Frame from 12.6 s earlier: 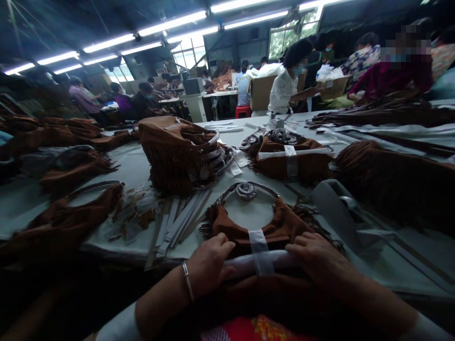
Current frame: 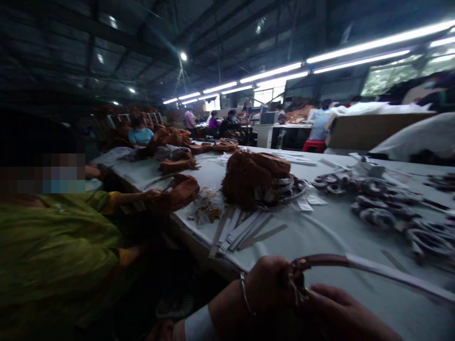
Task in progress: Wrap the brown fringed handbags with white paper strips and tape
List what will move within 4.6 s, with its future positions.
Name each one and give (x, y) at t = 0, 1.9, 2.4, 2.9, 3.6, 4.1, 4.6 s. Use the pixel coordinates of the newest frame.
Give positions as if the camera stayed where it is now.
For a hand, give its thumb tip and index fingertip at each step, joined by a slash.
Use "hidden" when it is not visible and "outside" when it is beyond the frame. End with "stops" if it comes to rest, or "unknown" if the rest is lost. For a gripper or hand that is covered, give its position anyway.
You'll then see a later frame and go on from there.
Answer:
brown fringed handbag: (297, 308) (274, 277) (303, 315) (305, 303) outside (360, 298) (376, 288)
left hand: (302, 305)/(293, 293) (293, 250)/(290, 249) (349, 262)/(342, 252) (341, 255)/(344, 260) (334, 230)/(327, 235) (356, 190)/(347, 189) (322, 223)/(321, 225)

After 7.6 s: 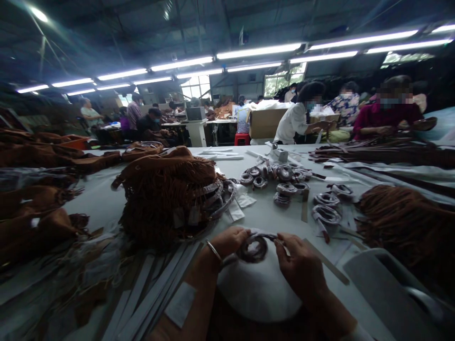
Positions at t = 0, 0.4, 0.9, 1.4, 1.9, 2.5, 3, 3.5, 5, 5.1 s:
brown fringed handbag: (257, 331) (255, 334) (258, 331) (267, 325) (301, 323) (301, 316) (280, 324) (301, 298) (294, 299) (299, 297)
brown paper strip: (327, 261) (327, 261) (327, 261) (327, 261) (318, 252) (306, 238) (264, 252) (252, 237) (254, 227) (255, 230)
left hand: (254, 232)/(249, 246) (262, 240)/(253, 251) (263, 249)/(261, 241) (265, 244)/(263, 237) (258, 237)/(254, 239) (256, 235)/(252, 236) (255, 233)/(253, 233) (254, 228)/(251, 222) (255, 227)/(261, 239) (256, 230)/(263, 240)
right hand: (276, 243)/(274, 235) (264, 243)/(257, 226) (270, 241)/(272, 223) (269, 243)/(261, 230) (297, 243)/(294, 238) (306, 242)/(307, 248) (267, 258)/(267, 258) (249, 244)/(254, 243) (259, 233)/(256, 239) (256, 231)/(255, 236)

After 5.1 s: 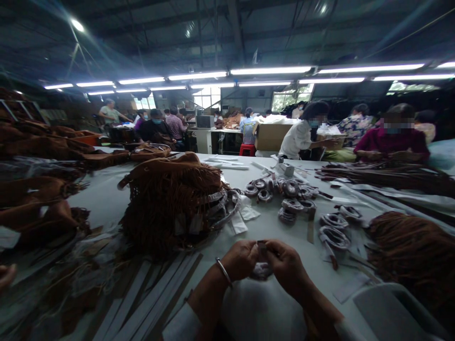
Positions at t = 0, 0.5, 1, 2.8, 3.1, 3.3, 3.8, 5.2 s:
brown fringed handbag: (309, 331) (316, 331) (308, 336) outside outside outside outside outside
coiled strap wrapped in white paper: (261, 265) (268, 271) (264, 270) (270, 263) (269, 261) (269, 259) (263, 260) (265, 261)
brown paper strip: (262, 246) (265, 255) (263, 256) (275, 256) (272, 255) (269, 254) (260, 253) (260, 253)
piece of clear tape: hidden hidden hidden outside outside outside (265, 253) (263, 252)
left hand: (263, 246)/(270, 258) (266, 264)/(261, 271) (265, 264)/(256, 271) (276, 257)/(267, 265) unknown
right hand: (262, 247)/(260, 253) (267, 256)/(267, 258) (269, 256)/(265, 264) outside outside outside (260, 252)/(266, 260) (262, 255)/(266, 263)

